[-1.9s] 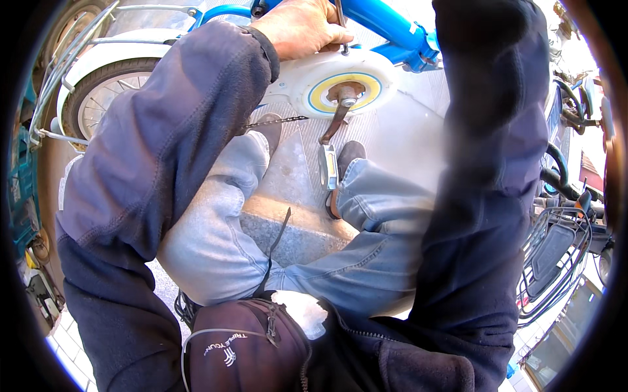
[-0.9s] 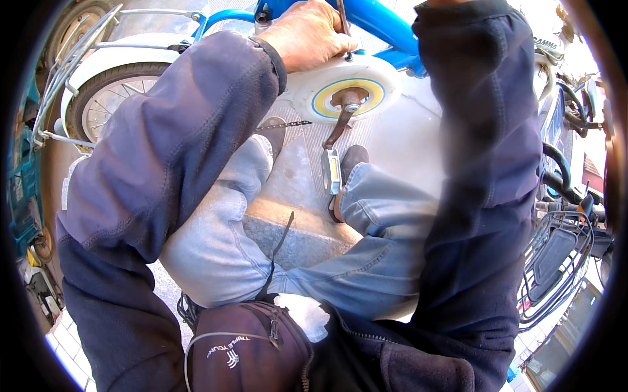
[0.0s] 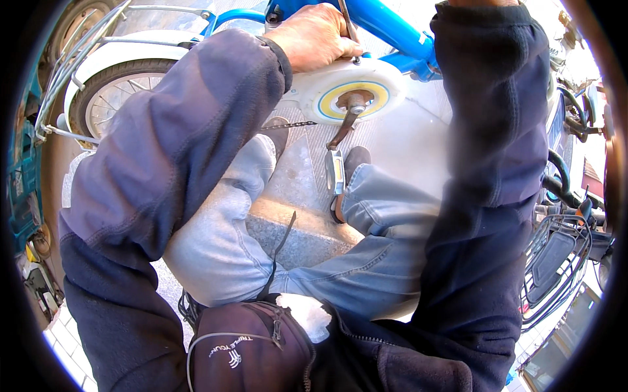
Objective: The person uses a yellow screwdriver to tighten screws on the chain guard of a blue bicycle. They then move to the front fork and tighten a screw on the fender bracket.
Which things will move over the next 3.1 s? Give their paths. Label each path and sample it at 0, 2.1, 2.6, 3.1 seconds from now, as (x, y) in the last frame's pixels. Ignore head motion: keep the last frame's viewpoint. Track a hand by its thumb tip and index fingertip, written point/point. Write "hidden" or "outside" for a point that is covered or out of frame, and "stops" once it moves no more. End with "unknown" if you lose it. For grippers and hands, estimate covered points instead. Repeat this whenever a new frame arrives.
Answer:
yellow and black screwdriver: (346, 16) (357, 20) outside outside
left hand: (358, 48)/(354, 50) (365, 50)/(360, 49) outside/(345, 6) (194, 129)/(201, 134)

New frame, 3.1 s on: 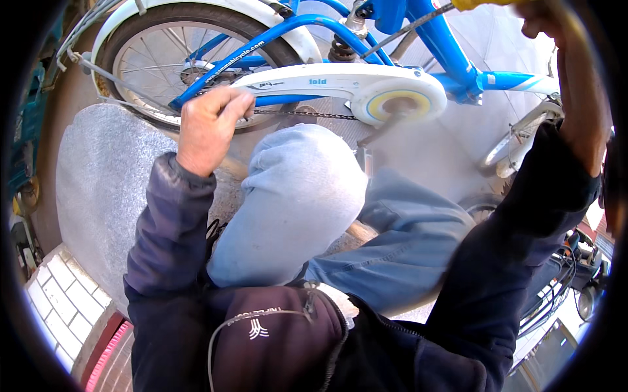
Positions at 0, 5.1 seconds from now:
yellow and black screwdriver: (457, 5) (470, 2)
left hand: (246, 97)/(249, 103) (350, 78)/(354, 62)

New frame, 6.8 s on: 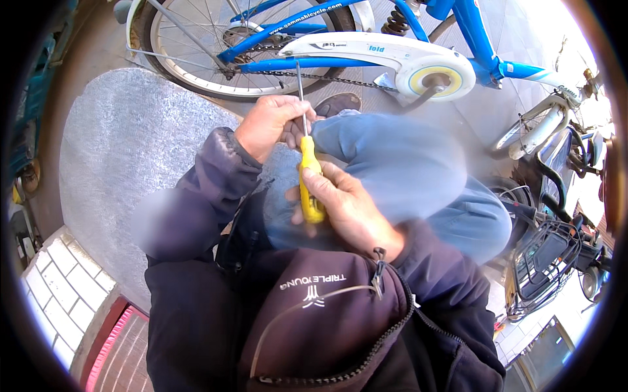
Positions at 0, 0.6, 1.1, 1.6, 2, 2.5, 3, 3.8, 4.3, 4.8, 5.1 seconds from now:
yellow and black screwdriver: (308, 155) (289, 154) (295, 150) (295, 145) (294, 145) (286, 146) (282, 152) (280, 157) (285, 149) (282, 149) (277, 150)
left hand: (304, 103)/(311, 117) (295, 103)/(292, 122) (262, 54)/(276, 40) (269, 55)/(289, 36) (268, 55)/(289, 36) (268, 57)/(288, 37) (291, 127)/(287, 140) (289, 132)/(289, 119) (295, 138)/(291, 125) (304, 167)/(289, 165) (293, 160)/(274, 159)
right hand: (309, 167)/(298, 177) (270, 175)/(276, 175) (284, 163)/(284, 169) (285, 160)/(285, 168) (283, 158)/(284, 166) (288, 154)/(275, 157) (276, 161)/(276, 149) (327, 52)/(315, 29) (326, 48)/(314, 37) (326, 47)/(310, 34) (324, 46)/(319, 37)

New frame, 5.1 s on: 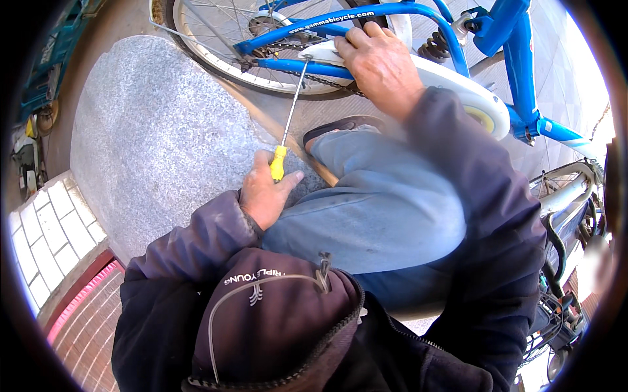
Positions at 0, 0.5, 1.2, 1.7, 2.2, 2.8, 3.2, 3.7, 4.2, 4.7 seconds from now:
left hand: (293, 170)/(274, 164) (287, 172)/(277, 166) (267, 148)/(286, 166) (268, 160)/(273, 158) (267, 152)/(271, 156) (265, 154)/(275, 158) (273, 163)/(272, 157) (267, 155)/(276, 155) stops

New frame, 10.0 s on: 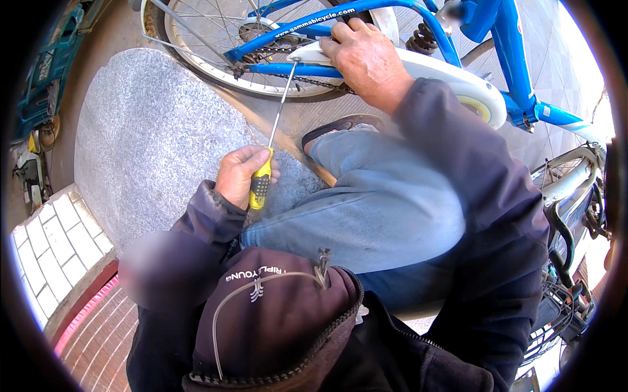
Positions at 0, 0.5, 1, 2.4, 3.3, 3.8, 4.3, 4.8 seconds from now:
left hand: (266, 151)/(272, 154) (272, 156)/(273, 153) (268, 152)/(270, 153) (270, 155)/(269, 156) (270, 152)/(280, 159) (276, 161)/(272, 153) (272, 159)/(277, 157) (270, 159)/(269, 154)

